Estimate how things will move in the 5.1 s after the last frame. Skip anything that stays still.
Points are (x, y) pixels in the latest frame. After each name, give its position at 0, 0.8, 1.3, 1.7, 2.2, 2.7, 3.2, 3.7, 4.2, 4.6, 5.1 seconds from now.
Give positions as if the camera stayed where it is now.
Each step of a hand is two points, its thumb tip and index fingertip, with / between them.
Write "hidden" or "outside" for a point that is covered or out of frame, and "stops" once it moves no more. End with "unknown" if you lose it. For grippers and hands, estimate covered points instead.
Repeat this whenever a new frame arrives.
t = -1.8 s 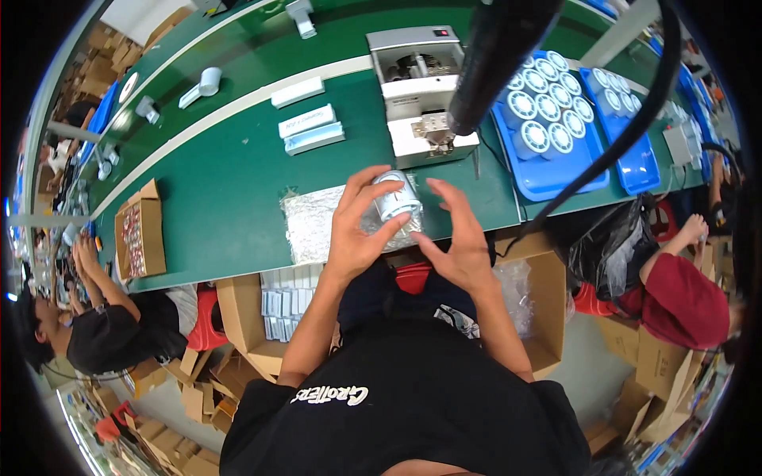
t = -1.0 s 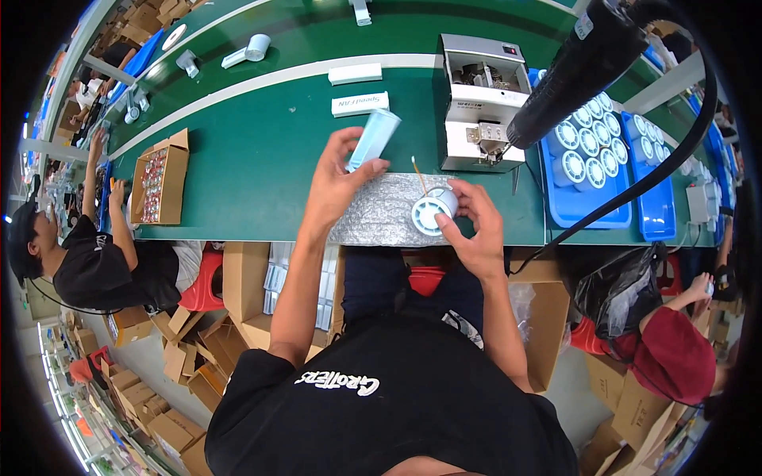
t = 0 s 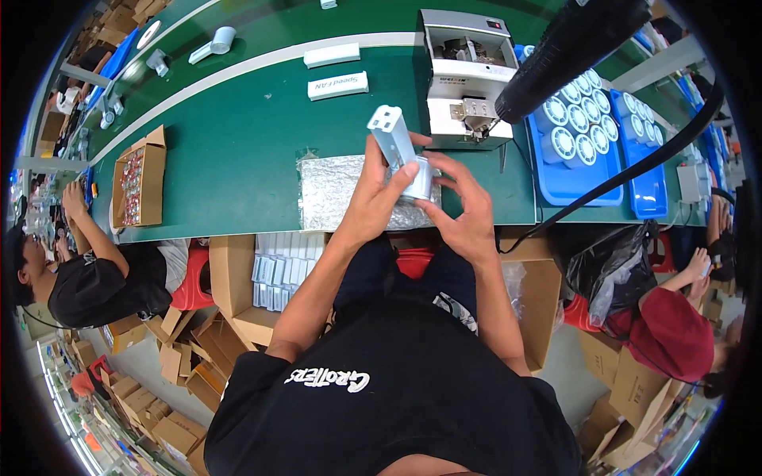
light blue round fan head: (414, 180) (429, 179) (430, 179) (430, 178) (429, 181) (432, 181) (425, 179) (424, 179) (419, 173) (420, 172) hidden
light blue fan handle: (393, 137) (454, 162) (458, 169) (453, 178) (454, 168) (450, 159) (434, 157) (434, 155) (424, 147) (428, 144) hidden
black electric screwdriver: (562, 57) (562, 57) (562, 57) (562, 57) (562, 57) (562, 57) (574, 84) (562, 70) (562, 75) (583, 110) (558, 93)
left hand: (412, 163)/(408, 135) (440, 200)/(437, 153) (441, 200)/(440, 150) (439, 200)/(440, 149) (439, 200)/(439, 154) (440, 200)/(435, 157) (433, 195)/(424, 154) (432, 193)/(423, 151) (428, 187)/(414, 150) (431, 187)/(414, 145) unknown
right hand: (423, 201)/(432, 160) (448, 181)/(453, 149) (455, 181)/(456, 149) (458, 186)/(452, 153) (454, 182)/(455, 151) (511, 167)/(525, 132) (598, 68)/(583, 10) (608, 40)/outside (602, 38)/outside (639, 108)/(589, 4) (582, 89)/outside

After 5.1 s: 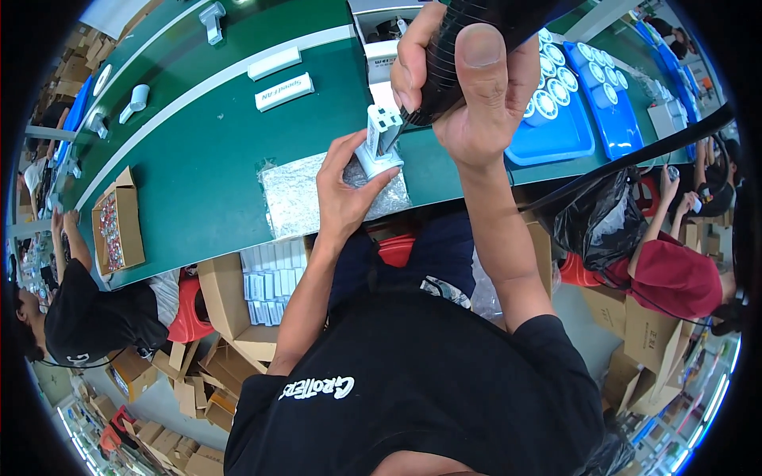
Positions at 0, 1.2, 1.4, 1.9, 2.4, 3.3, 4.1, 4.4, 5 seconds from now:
black electric screwdriver: (476, 42) (498, 19) (480, 19) (537, 35) (499, 44) (490, 41) (509, 20) (491, 23) (565, 61)
right hand: (490, 26)/outside outside outside (574, 18)/outside (488, 75)/(436, 57) (436, 76)/outside outside outside (602, 80)/(494, 84)

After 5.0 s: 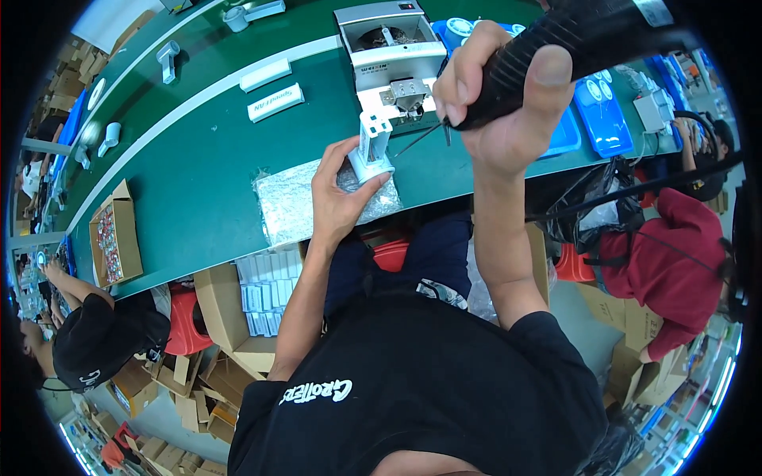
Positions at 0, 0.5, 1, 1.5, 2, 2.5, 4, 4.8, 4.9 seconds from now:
light blue round fan head: (370, 165) (371, 165) (371, 165) (370, 166) (297, 149) (195, 78) hidden (241, 34) (241, 34)
light blue fan handle: (374, 137) (371, 137) (371, 139) (370, 131) (274, 114) (180, 63) (266, 19) stops
black electric screwdriver: (542, 57) (479, 42) (472, 41) (475, 25) (527, 54) outside stops
light blue fan handle: (275, 102) (275, 102) (275, 102) (275, 102) (275, 102) (275, 102) (280, 101) (275, 146) (288, 146)
light blue round fan head: (527, 105) (527, 105) (527, 105) (527, 105) (527, 105) (527, 105) (527, 105) (528, 105) (543, 108)
left hand: (385, 177)/(362, 142) (386, 177)/(363, 140) (387, 178)/(364, 141) (386, 177)/(363, 140) (305, 153)/(286, 123) (195, 71)/(188, 68) (255, 126)/(249, 106) (263, 175)/(273, 149) (281, 173)/(292, 146)
right hand: (571, 68)/(472, 83) (433, 68)/(403, 76) (410, 72)/(391, 54) (389, 63)/outside (485, 120)/(472, 64) (462, 157)/(449, 165) (402, 199)/(423, 155) (516, 118)/(536, 99) (536, 118)/(558, 103)

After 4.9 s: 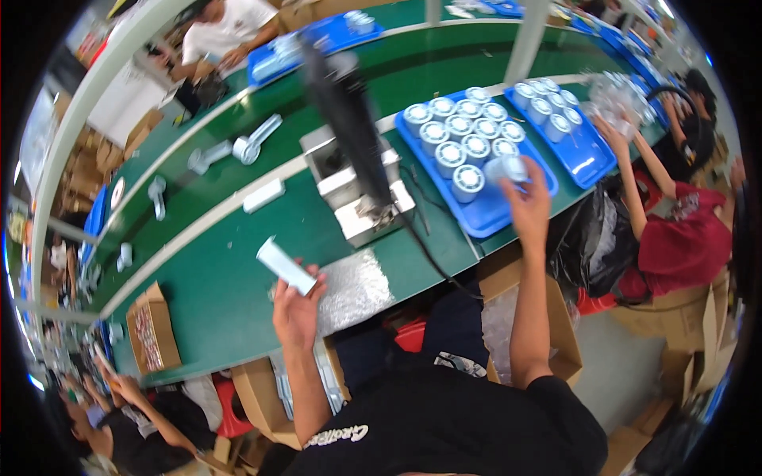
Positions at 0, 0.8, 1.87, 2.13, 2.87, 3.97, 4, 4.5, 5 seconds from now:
black electric screwdriver: (351, 129) (351, 129) (351, 129) (351, 129) (351, 129) (351, 129) (351, 129) (351, 129) (395, 182)
light blue fan handle: (287, 267) (316, 257) (323, 249) (334, 246) (388, 266) (385, 265) (385, 263) (389, 262) (352, 261)
light blue round fan head: (507, 170) (398, 309) (371, 286) (373, 277) (383, 286) (375, 277) (375, 276) (379, 280) (360, 278)
left hand: (288, 286)/(295, 259) (323, 264)/(308, 239) (333, 261)/(318, 229) (345, 265)/(346, 229) (382, 292)/(390, 257) (389, 290)/(376, 251) (389, 290)/(376, 251) (398, 286)/(383, 252) (376, 285)/(356, 257)
right hand: (505, 181)/(523, 157) (423, 315)/(389, 277) (381, 306)/(377, 260) (387, 286)/(377, 258) (393, 283)/(380, 257) (393, 272)/(376, 245) (393, 272)/(376, 245) (406, 268)/(392, 242) (416, 146)/(381, 100)

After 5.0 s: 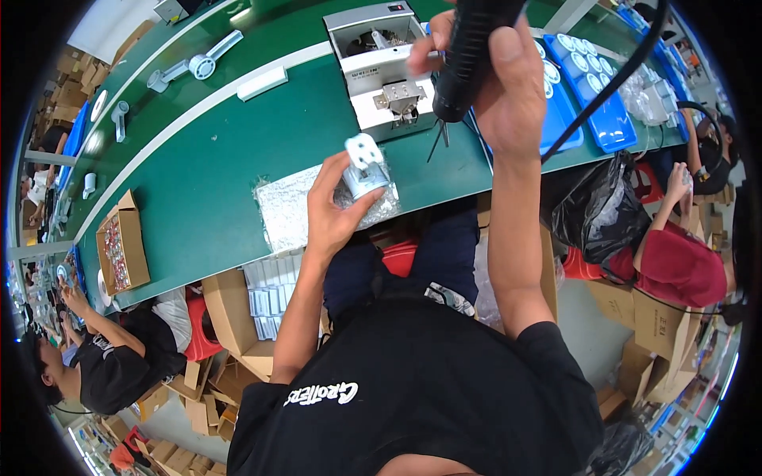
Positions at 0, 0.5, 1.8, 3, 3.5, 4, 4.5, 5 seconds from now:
black electric screwdriver: (473, 50) (465, 30) (410, 59) (447, 28) (460, 32) (426, 55) (406, 51) (397, 46)
light blue fan handle: (363, 157) (355, 152) (355, 141) (357, 148) (358, 146) (354, 136) stops
left hand: (382, 192)/(365, 157) (373, 185)/(349, 152) (373, 183)/(346, 149) (376, 187)/(353, 153) (378, 186)/(353, 152) (379, 181)/(350, 146) (381, 181)/(352, 143) unknown
right hand: (510, 20)/outside outside (452, 50)/outside outside outside (487, 53)/outside (410, 80)/(379, 1) (369, 68)/(368, 16)

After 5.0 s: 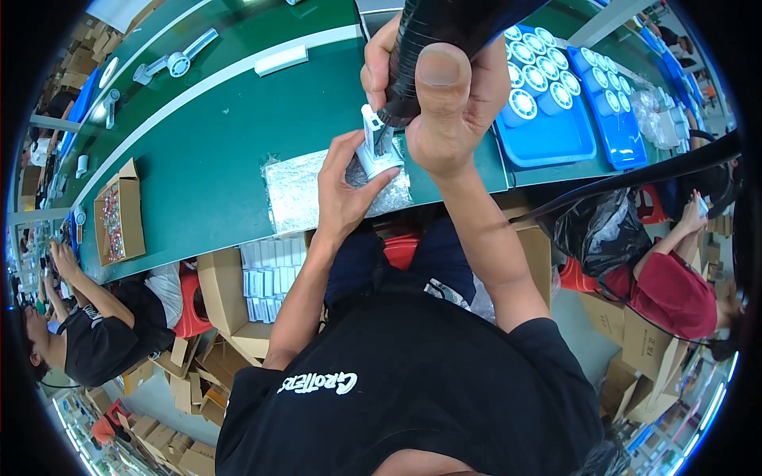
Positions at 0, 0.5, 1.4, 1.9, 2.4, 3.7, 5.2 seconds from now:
black electric screwdriver: (441, 36) (446, 33) (503, 20) (501, 23) (523, 34) (482, 51) (659, 175)
light blue fan handle: (374, 127) (376, 129) (377, 132) (378, 132) (377, 131) (382, 131) (260, 42)
light blue round fan head: (380, 158) (380, 161) (379, 160) (379, 160) (379, 160) (381, 161) (298, 80)
right hand: (416, 52)/(416, 1) (426, 69)/(407, 18) outside outside (574, 13)/outside (531, 61)/outside (674, 228)/(624, 91)

